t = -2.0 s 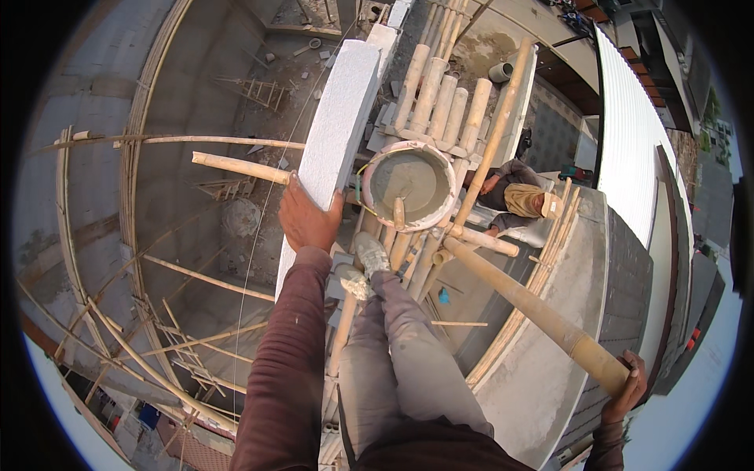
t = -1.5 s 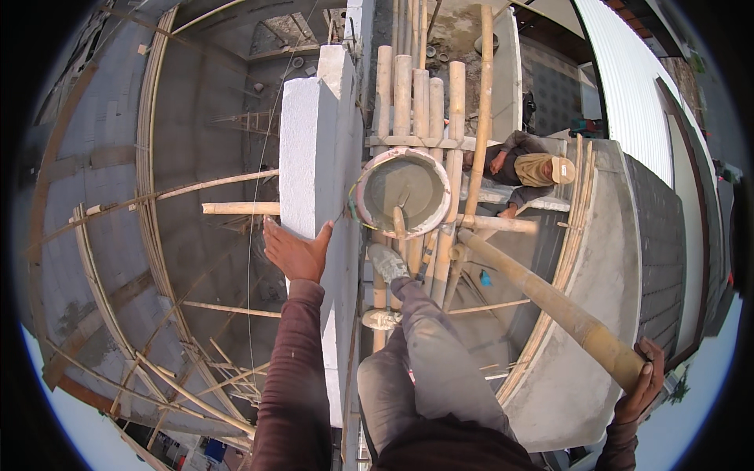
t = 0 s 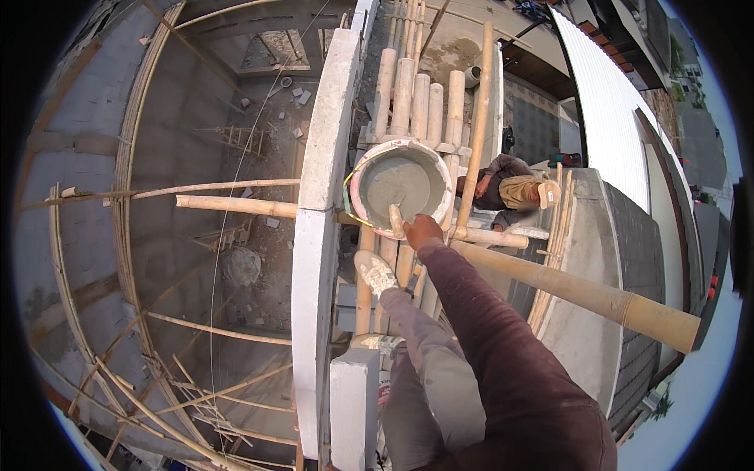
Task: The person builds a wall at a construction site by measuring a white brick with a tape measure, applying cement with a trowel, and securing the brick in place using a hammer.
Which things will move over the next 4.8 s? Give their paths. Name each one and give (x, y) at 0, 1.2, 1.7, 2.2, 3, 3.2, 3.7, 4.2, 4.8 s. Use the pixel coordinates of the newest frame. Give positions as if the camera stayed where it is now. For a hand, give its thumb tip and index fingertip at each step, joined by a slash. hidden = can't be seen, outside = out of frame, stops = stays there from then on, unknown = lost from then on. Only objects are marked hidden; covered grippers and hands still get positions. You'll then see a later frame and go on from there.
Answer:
white brick: (355, 409) hidden hidden hidden (351, 396) (352, 402) (353, 408) (349, 393) (351, 402)
wooden-handled trowel: (395, 210) (402, 198) (403, 208) (384, 172) (321, 187) (318, 236) (364, 250) (401, 218) (323, 277)
right hand: (402, 223)/(411, 219) (400, 207)/(405, 205) (411, 215)/(418, 211) (391, 200)/(399, 192) (327, 195)/(316, 206) (324, 241)/(315, 249) (373, 265)/(371, 264) (409, 225)/(418, 216) (334, 299)/(338, 298)

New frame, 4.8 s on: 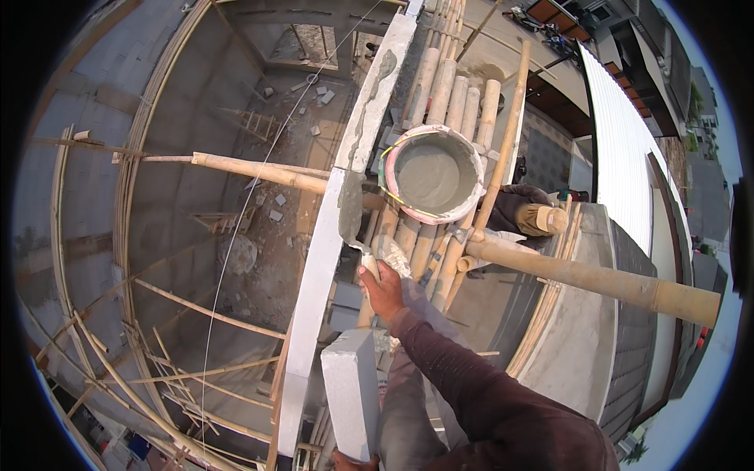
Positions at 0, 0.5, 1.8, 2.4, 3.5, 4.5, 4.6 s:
white brick: (351, 393) (357, 415) (360, 381) (356, 390) (352, 413) (314, 268) (311, 254)
wooden-handled trowel: (358, 241) (331, 304) (457, 196) (430, 239) (363, 176) (470, 226) (469, 226)
left hand: (376, 453)/(341, 446) (389, 461)/(345, 459) (388, 449)/(352, 439) (385, 454)/(345, 447) (381, 463)/(345, 460) (336, 382)/(284, 365) (334, 369)/(281, 352)
right hand: (363, 269)/(365, 271) (332, 319)/(329, 325) (460, 211)/(467, 207) (427, 266)/(440, 259) (364, 186)/(360, 196) (470, 249)/(470, 256) (469, 250)/(468, 258)

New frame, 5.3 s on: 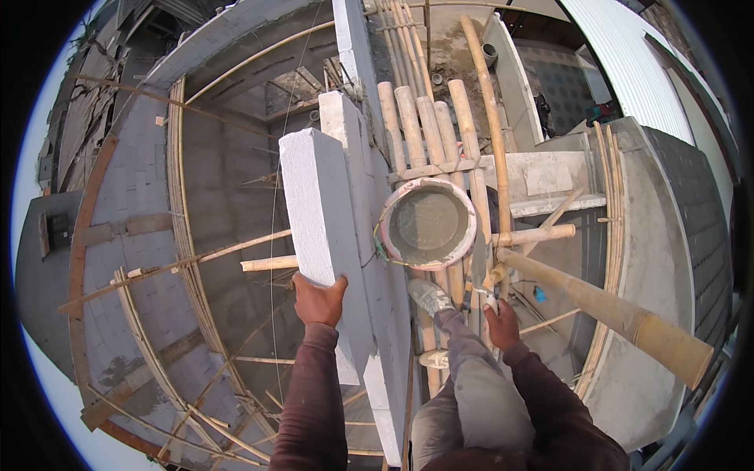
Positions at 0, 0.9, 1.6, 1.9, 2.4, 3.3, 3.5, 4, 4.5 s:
white brick: (317, 206) (318, 202) (321, 201) (323, 198) (325, 233) (323, 304) (323, 303) (327, 297) (343, 263)
wooden-handled trowel: (484, 286) (479, 280) (468, 283) (466, 275) (450, 243) (444, 249) stops
hammer with taped handle: (465, 288) (465, 288) (465, 288) (465, 288) (465, 288) (476, 275) (478, 274) (476, 278) (491, 277)
left hand: (342, 280)/(308, 281) (342, 273)/(307, 273) (348, 272)/(312, 272) (348, 272)/(312, 272) (358, 321)/(308, 308) (377, 335)/(362, 336) (378, 334)/(365, 335) (381, 336)/(366, 337) (388, 337)/(375, 332)
right hand: (485, 307)/(486, 307) (483, 302)/(483, 302) (479, 303)/(479, 300) (474, 300)/(479, 296) (466, 260)/(472, 256) (463, 297)/(478, 291) (467, 295)/(481, 289) (466, 298)/(480, 292) (487, 301)/(495, 300)

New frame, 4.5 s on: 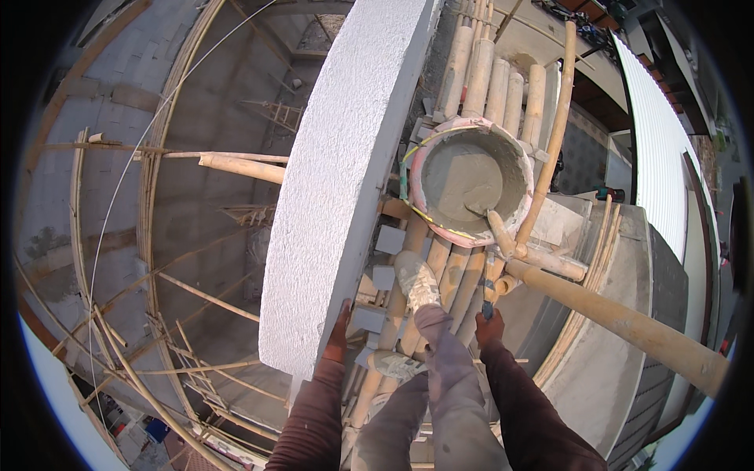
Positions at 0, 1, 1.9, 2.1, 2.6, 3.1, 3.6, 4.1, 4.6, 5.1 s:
white brick: (333, 188) (405, 172) (400, 182) (398, 183) (405, 183) (404, 186) (402, 187) (403, 189) (392, 189) (355, 154)
hammer with taped handle: (490, 288) hidden (325, 27) (334, 29) (327, 31) (309, 57) (283, 81) (271, 97) (203, 70) hidden
left hand: (351, 314)/(336, 299) (364, 305)/(341, 290) (369, 305)/(335, 291) (370, 304)/(334, 289) (364, 300)/(341, 285) (362, 301)/(342, 286) (361, 299)/(338, 289) (365, 299)/(346, 286) (362, 303)/(343, 285) (351, 310)/(349, 289)

